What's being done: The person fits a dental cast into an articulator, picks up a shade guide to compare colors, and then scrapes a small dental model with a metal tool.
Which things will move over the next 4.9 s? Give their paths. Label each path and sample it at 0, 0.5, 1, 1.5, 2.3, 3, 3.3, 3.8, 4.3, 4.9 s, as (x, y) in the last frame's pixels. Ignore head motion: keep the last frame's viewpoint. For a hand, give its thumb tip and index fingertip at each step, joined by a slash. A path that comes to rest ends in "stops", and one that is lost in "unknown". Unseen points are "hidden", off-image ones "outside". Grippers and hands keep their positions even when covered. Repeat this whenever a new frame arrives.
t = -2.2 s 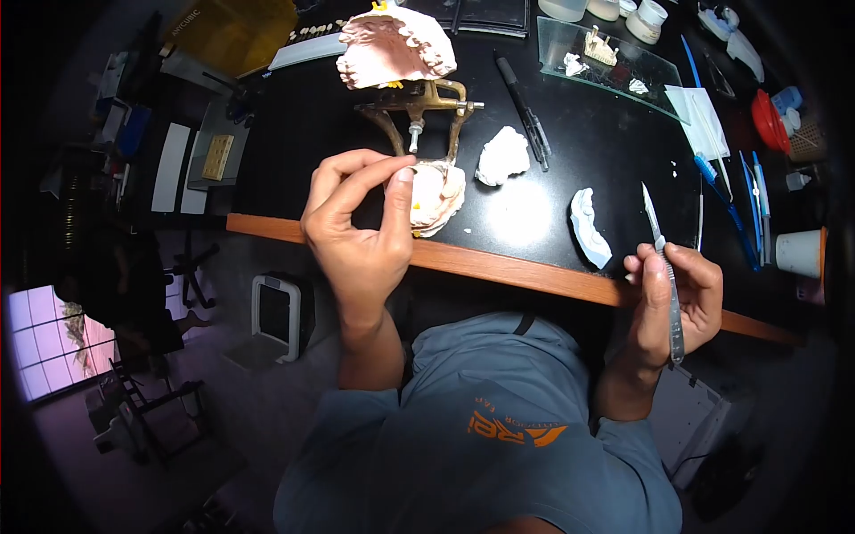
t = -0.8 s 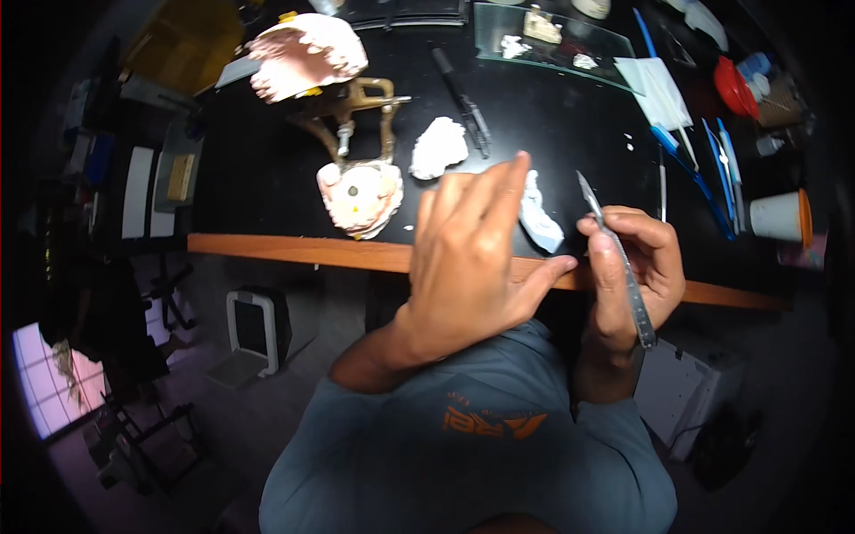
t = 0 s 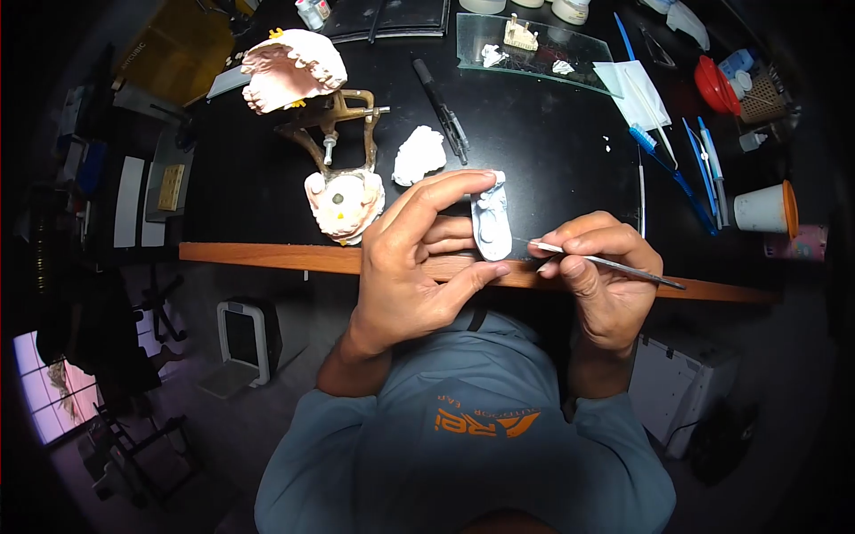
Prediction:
pale blue silicone dental impression: (492, 218) (486, 231) (489, 235) (490, 241) (493, 232) (505, 235) (505, 236) (507, 229) stops
metal scalpel: (598, 262) (589, 290) (589, 285) (589, 283) (581, 300) (544, 311) stops
left hand: (500, 268)/(487, 179) (513, 277)/(472, 187) (513, 286)/(488, 196) (511, 294)/(492, 201) (497, 287)/(492, 197) (484, 280)/(492, 214) (494, 282)/(496, 211) (494, 269)/(498, 202) stops
right hand: (560, 267)/(565, 251) (535, 270)/(558, 270) (533, 270)/(557, 271) (530, 273)/(554, 277) (526, 288)/(548, 285) (499, 304)/(513, 301) (496, 302)/(511, 300) (501, 293)/(517, 299) (504, 296)/(512, 291) (504, 292)/(513, 288)

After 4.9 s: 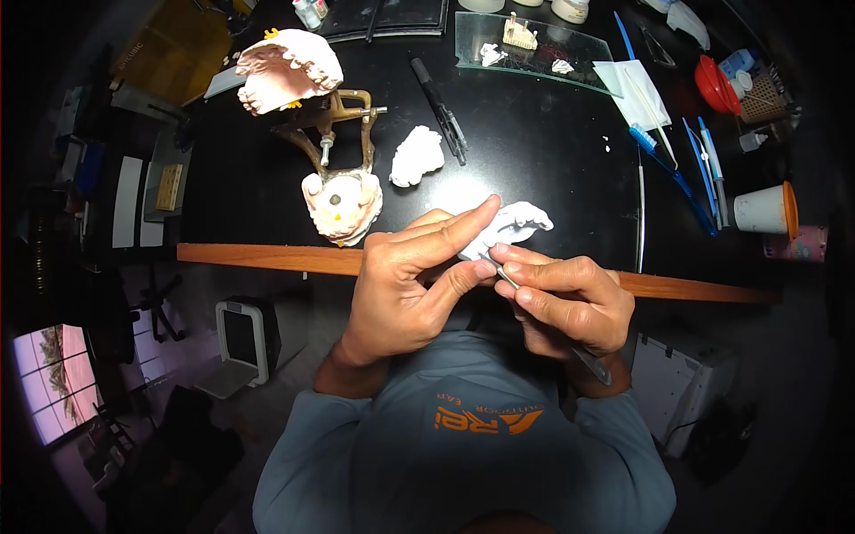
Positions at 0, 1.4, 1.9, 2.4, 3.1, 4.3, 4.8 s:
pale blue silicone dental impression: (505, 227) (504, 227) (504, 227) (499, 225) (494, 217) (490, 217) (501, 220)
metal scalpel: (542, 315) (543, 314) (556, 314) (551, 322) (541, 319) (561, 323) (570, 313)
left hand: (491, 265)/(496, 198) (492, 267)/(496, 200) (495, 275)/(496, 205) (490, 279)/(487, 210) (493, 275)/(484, 219) (500, 276)/(478, 242) (493, 270)/(490, 232)
right hand: (502, 294)/(512, 290) (500, 290)/(514, 294) (506, 290)/(527, 289) (500, 301)/(522, 303) (505, 293)/(524, 304) (506, 295)/(536, 299) (515, 280)/(539, 286)

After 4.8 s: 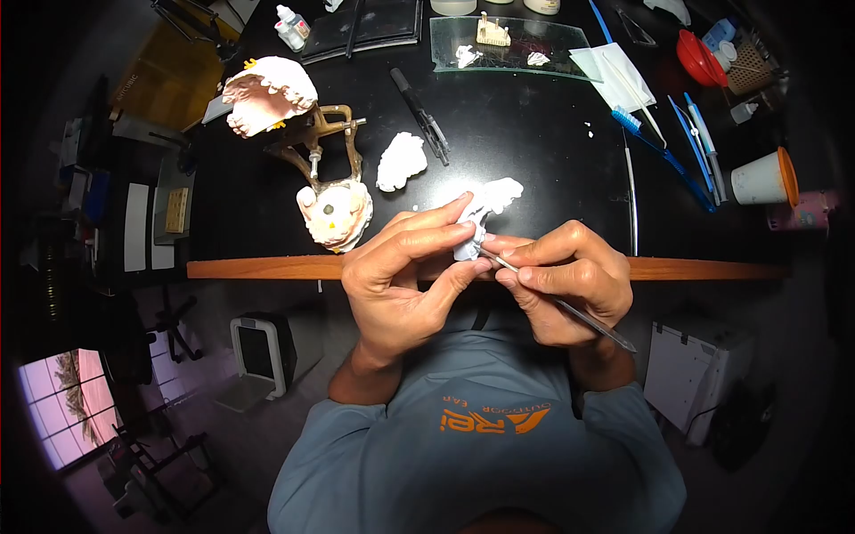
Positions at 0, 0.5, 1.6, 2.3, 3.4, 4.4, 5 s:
pale blue silicone dental impression: (481, 214) (479, 216) (474, 225) (464, 232) (464, 237) (467, 239) (464, 245)
left hand: (479, 264)/(470, 226) (484, 268)/(466, 232) (479, 272)/(466, 190) (484, 272)/(455, 190) (467, 266)/(451, 197) (473, 278)/(457, 188) (471, 277)/(458, 209)
right hand: (499, 271)/(521, 274) (503, 277)/(533, 275) (496, 273)/(523, 276) (500, 273)/(523, 273) (499, 285)/(525, 285) (506, 283)/(530, 292) (506, 283)/(533, 287)

